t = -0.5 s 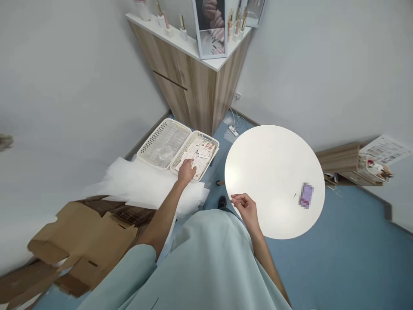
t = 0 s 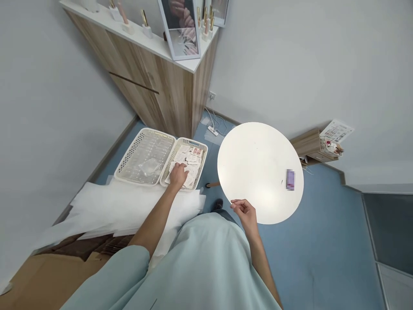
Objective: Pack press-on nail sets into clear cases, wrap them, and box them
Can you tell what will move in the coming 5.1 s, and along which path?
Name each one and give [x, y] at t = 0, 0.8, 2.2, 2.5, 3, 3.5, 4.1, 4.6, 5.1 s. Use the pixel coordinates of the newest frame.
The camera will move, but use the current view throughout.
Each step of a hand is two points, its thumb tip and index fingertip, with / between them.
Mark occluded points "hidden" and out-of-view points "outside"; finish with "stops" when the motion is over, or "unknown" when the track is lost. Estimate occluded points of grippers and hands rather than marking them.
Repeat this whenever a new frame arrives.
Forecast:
card of teal press-on nails: hidden hidden [247, 178] [271, 189] [284, 200] [280, 197] [285, 200] [290, 207] [281, 201]
left hand: [188, 170]/[187, 166] [189, 171]/[186, 167] [244, 179]/[237, 177] [268, 190]/[259, 188] [286, 205]/[280, 201] [282, 204]/[271, 193] [283, 203]/[272, 198] [293, 211]/[285, 204] [285, 209]/[273, 204]
right hand: [233, 204]/[234, 206] [249, 203]/[249, 203] [269, 189]/[264, 191] [281, 187]/[275, 187] [292, 194]/[285, 196] [286, 198]/[282, 199] [297, 198]/[288, 201] [300, 203]/[290, 207] [298, 204]/[289, 204]

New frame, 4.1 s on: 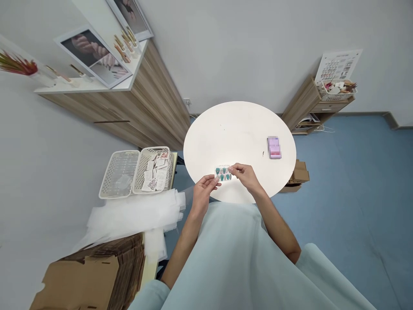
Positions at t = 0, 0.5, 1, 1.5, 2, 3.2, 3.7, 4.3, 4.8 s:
card of teal press-on nails: [223, 174] [221, 181] [216, 177] [219, 184] [216, 193] [221, 183] [224, 181] [224, 181] [224, 186]
left hand: [218, 178]/[215, 176] [215, 184]/[225, 178] [217, 184]/[213, 182] [217, 187]/[209, 184] [210, 196]/[218, 187] [214, 187]/[212, 181] [217, 185]/[215, 183] [216, 179]/[218, 180] [218, 179]/[220, 180]
right hand: [228, 167]/[229, 173] [227, 172]/[227, 179] [226, 174]/[225, 177] [226, 177]/[227, 181] [223, 182]/[223, 187] [226, 179]/[229, 184] [231, 174]/[232, 179] [232, 180]/[231, 184] [231, 190]/[230, 190]

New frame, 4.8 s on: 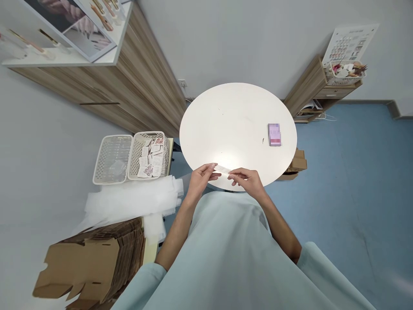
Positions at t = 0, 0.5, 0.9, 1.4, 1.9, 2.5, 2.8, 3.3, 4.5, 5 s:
card of teal press-on nails: [222, 171] [222, 169] [222, 170] [224, 172] [220, 170] [207, 171] stops
white foam wrap sheet: hidden hidden hidden hidden hidden hidden hidden hidden [117, 200] [165, 172]
left hand: [216, 164]/[218, 165] [215, 166]/[216, 164] [216, 170]/[216, 167] [216, 172]/[216, 172] [212, 171]/[212, 168] [203, 176]/[201, 172] [192, 175]/[190, 171] [142, 202]/[136, 199] [116, 211]/[124, 204] [159, 184]/[156, 173]
right hand: [230, 176]/[228, 175] [230, 178]/[228, 176] [232, 173]/[229, 173] [232, 164]/[230, 165] [225, 166]/[224, 167] [212, 166]/[210, 165] [207, 164]/[208, 159] [164, 180]/[166, 176] [113, 195]/[131, 196] [164, 173]/[174, 176]

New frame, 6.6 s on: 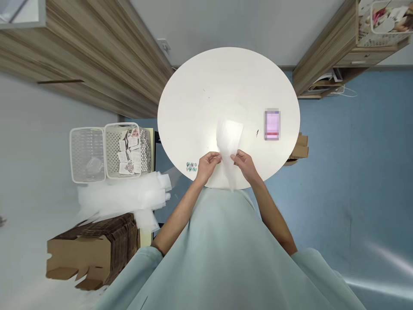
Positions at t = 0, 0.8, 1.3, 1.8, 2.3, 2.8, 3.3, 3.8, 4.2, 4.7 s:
white foam wrap sheet: [228, 152] [213, 154] [214, 153] [220, 150] [224, 150] [230, 153] [190, 155] [99, 197] [96, 217] [92, 213]
left hand: [222, 155]/[221, 156] [204, 154]/[203, 155] [195, 150]/[195, 149] [192, 172]/[193, 163] [192, 170]/[194, 162] [219, 166]/[217, 156] [186, 158]/[187, 152] [111, 202]/[98, 196] [95, 218]/[92, 213] [93, 174]/[77, 163]
right hand: [234, 153]/[229, 157] [221, 153]/[223, 155] [229, 147]/[233, 150] [234, 142]/[239, 143] [239, 144]/[242, 143] [237, 148]/[238, 148] [186, 164]/[191, 165] [107, 198]/[112, 197] [96, 209]/[97, 209] [90, 201]/[91, 196]

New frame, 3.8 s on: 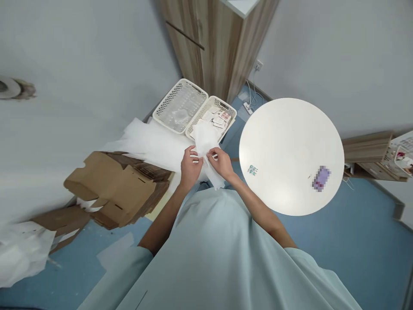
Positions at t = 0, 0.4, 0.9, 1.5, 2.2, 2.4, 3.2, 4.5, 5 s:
white foam wrap sheet: [208, 151] [174, 160] [174, 155] hidden hidden hidden hidden hidden hidden
clear hinged plastic case: [181, 117] [181, 117] [181, 117] [185, 113] [280, 182] [285, 190] [289, 183] [249, 165] [245, 169]
left hand: [202, 158]/[196, 147] [167, 160]/[167, 154] [184, 124]/[180, 108] [194, 124]/[191, 106] [285, 192]/[286, 177] [290, 200]/[291, 186] [289, 189]/[288, 174] [252, 164]/[249, 160] [247, 169]/[243, 164]
right hand: [208, 154]/[207, 155] [172, 153]/[170, 153] [182, 146]/[182, 141] [213, 152]/[212, 146] [280, 190]/[282, 173] [287, 197]/[288, 182] [303, 188]/[300, 184] [263, 175]/[265, 168] [255, 175]/[257, 169]

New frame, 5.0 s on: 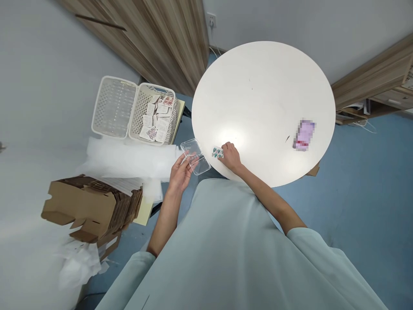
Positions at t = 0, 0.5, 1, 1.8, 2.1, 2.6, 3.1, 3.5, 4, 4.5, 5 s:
card of teal press-on nails: [217, 152] [249, 154] [253, 166] [249, 171] [250, 170] [253, 174] [255, 173] [253, 171] [254, 164] [252, 164] [251, 162]
clear hinged plastic case: [195, 157] [229, 154] [248, 154] [252, 159] [255, 159] [258, 165] [259, 163] [259, 163] [255, 165] [252, 165] [252, 162]
left hand: [191, 157]/[189, 152] [226, 154]/[225, 151] [245, 155]/[246, 151] [250, 156]/[251, 150] [253, 156]/[254, 150] [254, 161]/[256, 155] [251, 165]/[252, 165] [251, 163]/[250, 156] [248, 155]/[249, 152] [248, 163]/[248, 152] [241, 165]/[238, 154]
right hand: [221, 156]/[221, 150] [253, 155]/[253, 152] [260, 169]/[260, 163] [256, 170]/[256, 164] [257, 169]/[257, 164] [274, 151]/[268, 151] [274, 148]/[269, 150] [277, 153]/[273, 151] [263, 173]/[259, 168] [257, 173]/[256, 175] [256, 171]/[254, 175]

